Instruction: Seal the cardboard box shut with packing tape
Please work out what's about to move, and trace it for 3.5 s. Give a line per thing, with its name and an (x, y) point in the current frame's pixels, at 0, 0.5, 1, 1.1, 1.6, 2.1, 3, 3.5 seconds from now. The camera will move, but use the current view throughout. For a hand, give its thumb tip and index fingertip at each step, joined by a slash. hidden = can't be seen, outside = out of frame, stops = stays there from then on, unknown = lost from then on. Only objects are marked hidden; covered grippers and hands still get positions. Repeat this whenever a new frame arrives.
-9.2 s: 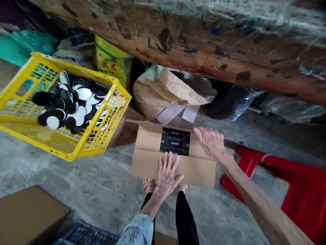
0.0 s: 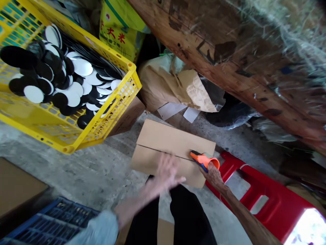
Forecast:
brown cardboard box: (173, 154) (172, 152) (170, 152) (172, 151) (166, 147) stops
orange and blue tape dispenser: (205, 161) (204, 161) (211, 156) (212, 155) (170, 164) (161, 168) (156, 164) (156, 158)
left hand: (181, 168)/(179, 152) (167, 158)/(169, 144) (166, 157)/(168, 144) (165, 155)/(165, 143) (152, 144)/(164, 149) (142, 151)/(149, 157) (127, 136)/(131, 140) (137, 138)/(137, 142)

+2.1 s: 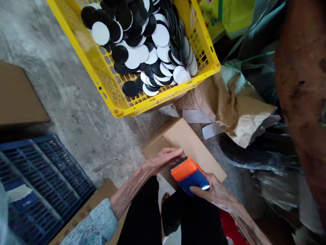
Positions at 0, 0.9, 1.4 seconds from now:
orange and blue tape dispenser: (190, 176) (179, 166) (177, 159)
left hand: (184, 152)/(184, 159) (159, 123)/(159, 128) (163, 128)/(161, 132)
right hand: (191, 188)/(193, 185) (179, 170)/(184, 172) (177, 159)/(184, 164)

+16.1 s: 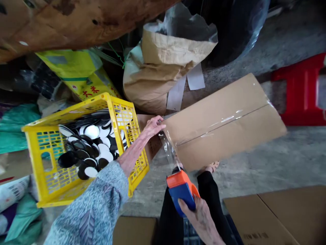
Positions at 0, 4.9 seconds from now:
orange and blue tape dispenser: (182, 191) (234, 107)

